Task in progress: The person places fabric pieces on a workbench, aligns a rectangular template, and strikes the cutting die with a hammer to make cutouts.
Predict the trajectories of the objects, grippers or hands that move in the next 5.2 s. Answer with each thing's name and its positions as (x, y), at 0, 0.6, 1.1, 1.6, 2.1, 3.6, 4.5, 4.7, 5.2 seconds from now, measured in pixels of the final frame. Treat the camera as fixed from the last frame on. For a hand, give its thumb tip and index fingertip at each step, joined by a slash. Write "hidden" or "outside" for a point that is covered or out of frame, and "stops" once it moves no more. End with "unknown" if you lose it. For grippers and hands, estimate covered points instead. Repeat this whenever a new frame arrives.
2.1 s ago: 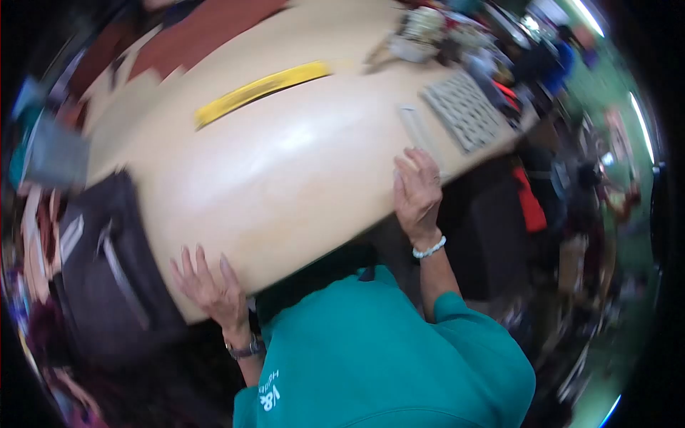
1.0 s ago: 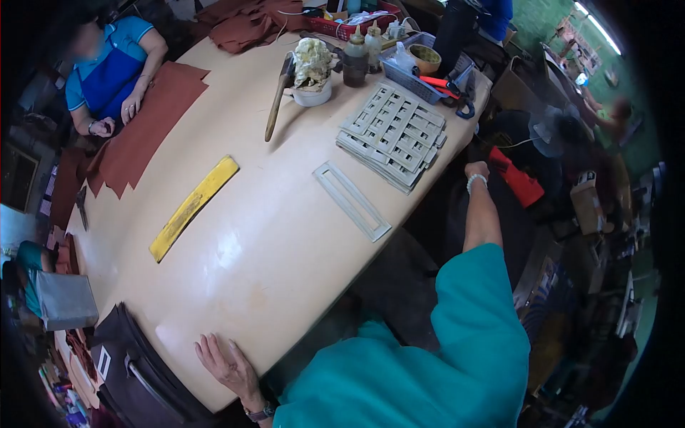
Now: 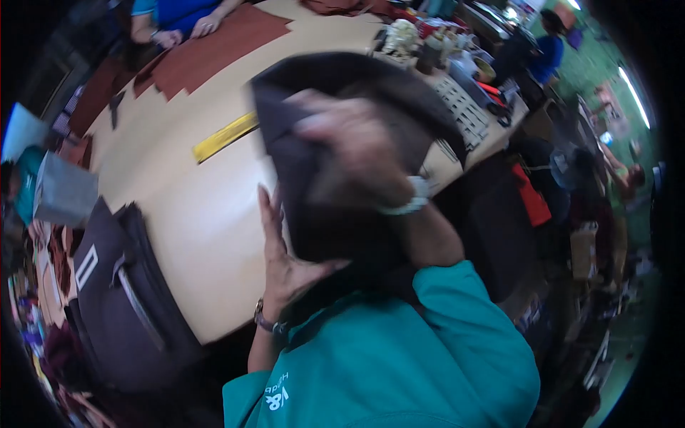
dark brown fabric sheet: (348, 166) (266, 249) (279, 241) (297, 246) (285, 253) (299, 247) stops
yellow template strip: (248, 123) (248, 123) (248, 123) (248, 123) (248, 123) (276, 194) (285, 200) (280, 198) (275, 198)
left hand: (327, 244)/(285, 197) (192, 328)/(161, 324) (264, 262)/(231, 238) (249, 292)/(215, 277) (215, 265)/(214, 253) (279, 278)/(233, 254) (242, 255)/(210, 237) (237, 254)/(213, 237) (234, 252)/(212, 235)
right hand: (316, 137)/(296, 127) (308, 224)/(314, 188) (305, 205)/(306, 168) (342, 213)/(343, 180) (326, 203)/(332, 166) (258, 166)/(250, 147) (337, 171)/(345, 146) (331, 167)/(336, 147) (321, 177)/(321, 154)

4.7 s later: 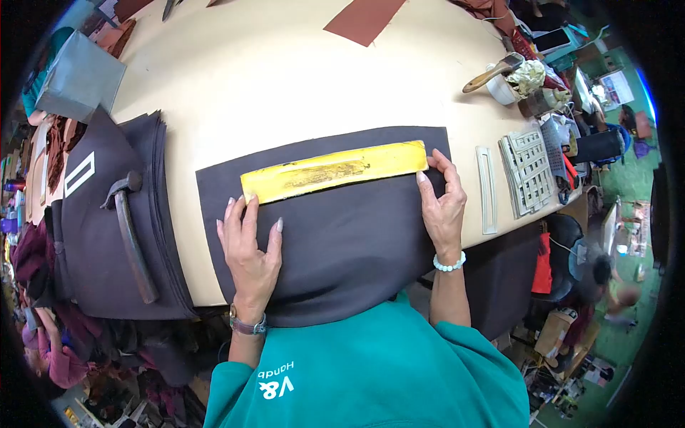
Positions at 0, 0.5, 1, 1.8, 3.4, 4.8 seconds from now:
yellow template strip: (335, 169) (328, 159) (326, 159) (323, 153) stops
right hand: (421, 175)/(434, 155) (404, 178)/(414, 153) stops

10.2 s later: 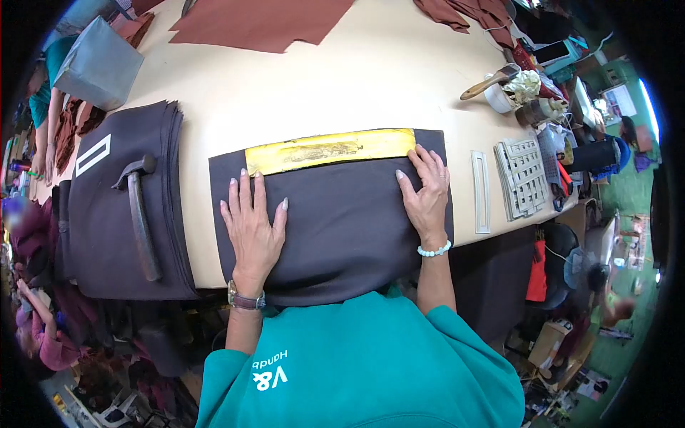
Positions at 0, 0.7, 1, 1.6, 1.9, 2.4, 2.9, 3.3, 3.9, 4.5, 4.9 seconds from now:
white rectangular slotted frame: (482, 193) (482, 193) (482, 193) (482, 193) (480, 179) (478, 157) (441, 135) (341, 181) (337, 179) stops
left hand: (282, 205)/(256, 175) (280, 203)/(252, 174) (281, 204)/(254, 175) (279, 199)/(256, 170) (292, 189)/(279, 155) (297, 185)/(278, 157) (283, 167)/(278, 158) (269, 164)/(272, 157) (278, 184)/(270, 156) stops
right hand: (401, 174)/(411, 153) (402, 173)/(411, 150) (403, 172)/(411, 150) (399, 170)/(408, 154) (464, 147)/(467, 140) (476, 158)/(483, 159) (495, 137)/(502, 111) (386, 172)/(387, 164) stops

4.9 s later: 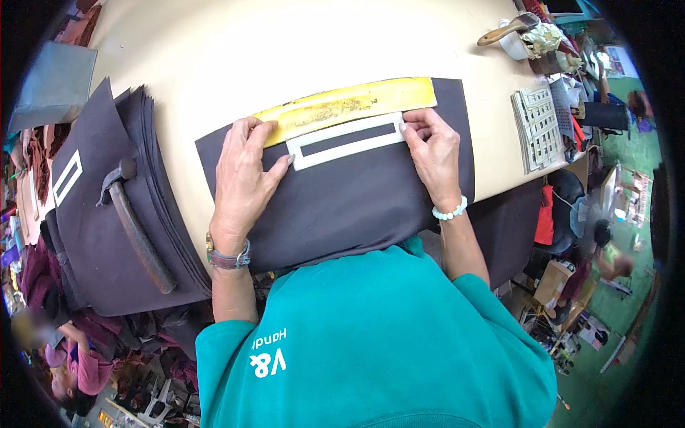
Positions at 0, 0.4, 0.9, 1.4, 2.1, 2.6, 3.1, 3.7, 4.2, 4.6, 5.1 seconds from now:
dark brown fabric sheet: (345, 184) (345, 184) (345, 184) (345, 184) (345, 184) (347, 168) (115, 318) (122, 236) (119, 227) (134, 220) (118, 244)
yellow template strip: (342, 106) (342, 106) (342, 106) (342, 106) (361, 98) (488, 97) stops
white rectangular slotted frame: (346, 141) (355, 134) (348, 134) (348, 134) (348, 134) (345, 137) (29, 299) (65, 180) (72, 173) (85, 151) (81, 159)
claw hammer: (128, 227) (128, 227) (128, 227) (128, 227) (128, 227) (128, 227) hidden hidden hidden hidden (135, 178)
left hand: (283, 158)/(273, 128) (292, 182)/(297, 153) (283, 187)/(303, 158) (275, 193)/(296, 167) (289, 126)/(237, 98) (240, 200)/(232, 195) unknown
right hand: (404, 128)/(407, 116) (309, 179)/(296, 142) (414, 131)/(414, 106) (422, 148)/(425, 126) (368, 113)/(368, 87) (459, 140)/(469, 139) (90, 133)/(69, 165) (103, 152)/(95, 131) (104, 143)/(103, 123) (139, 187)/(131, 177) (160, 191)/(143, 153)

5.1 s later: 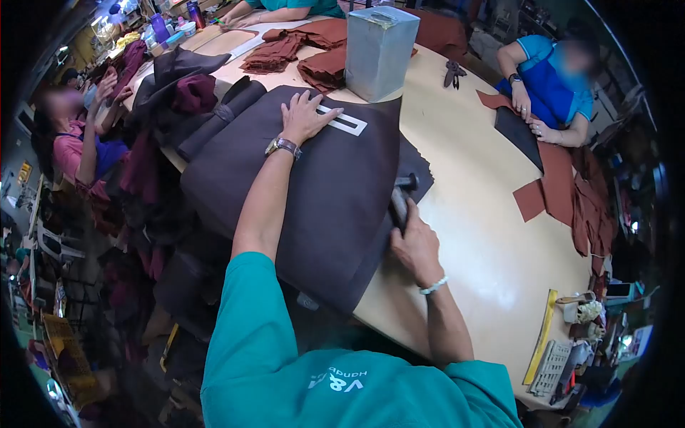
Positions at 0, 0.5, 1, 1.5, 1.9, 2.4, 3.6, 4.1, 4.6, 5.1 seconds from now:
claw hammer: (400, 203) (435, 170) (395, 112) (376, 138) (371, 114) (328, 106) (297, 90) (397, 179) (410, 182) (409, 195)
left hand: (341, 115)/(319, 96) (340, 113)/(319, 96) (339, 115)/(319, 96) (338, 114)/(318, 95) (316, 90)/(305, 81) (245, 85)/(261, 83) (227, 107)/(248, 106) (344, 119)/(325, 95) (358, 125)/(338, 96) (363, 182)/(367, 148)
right hand: (397, 227)/(411, 199) (418, 188)/(424, 160) (385, 124)/(396, 116) (375, 145)/(386, 139) (361, 124)/(375, 119) (326, 118)/(335, 109) (298, 99)/(311, 89) (397, 179)/(404, 158) (393, 194)/(420, 167) (391, 207)/(415, 182)

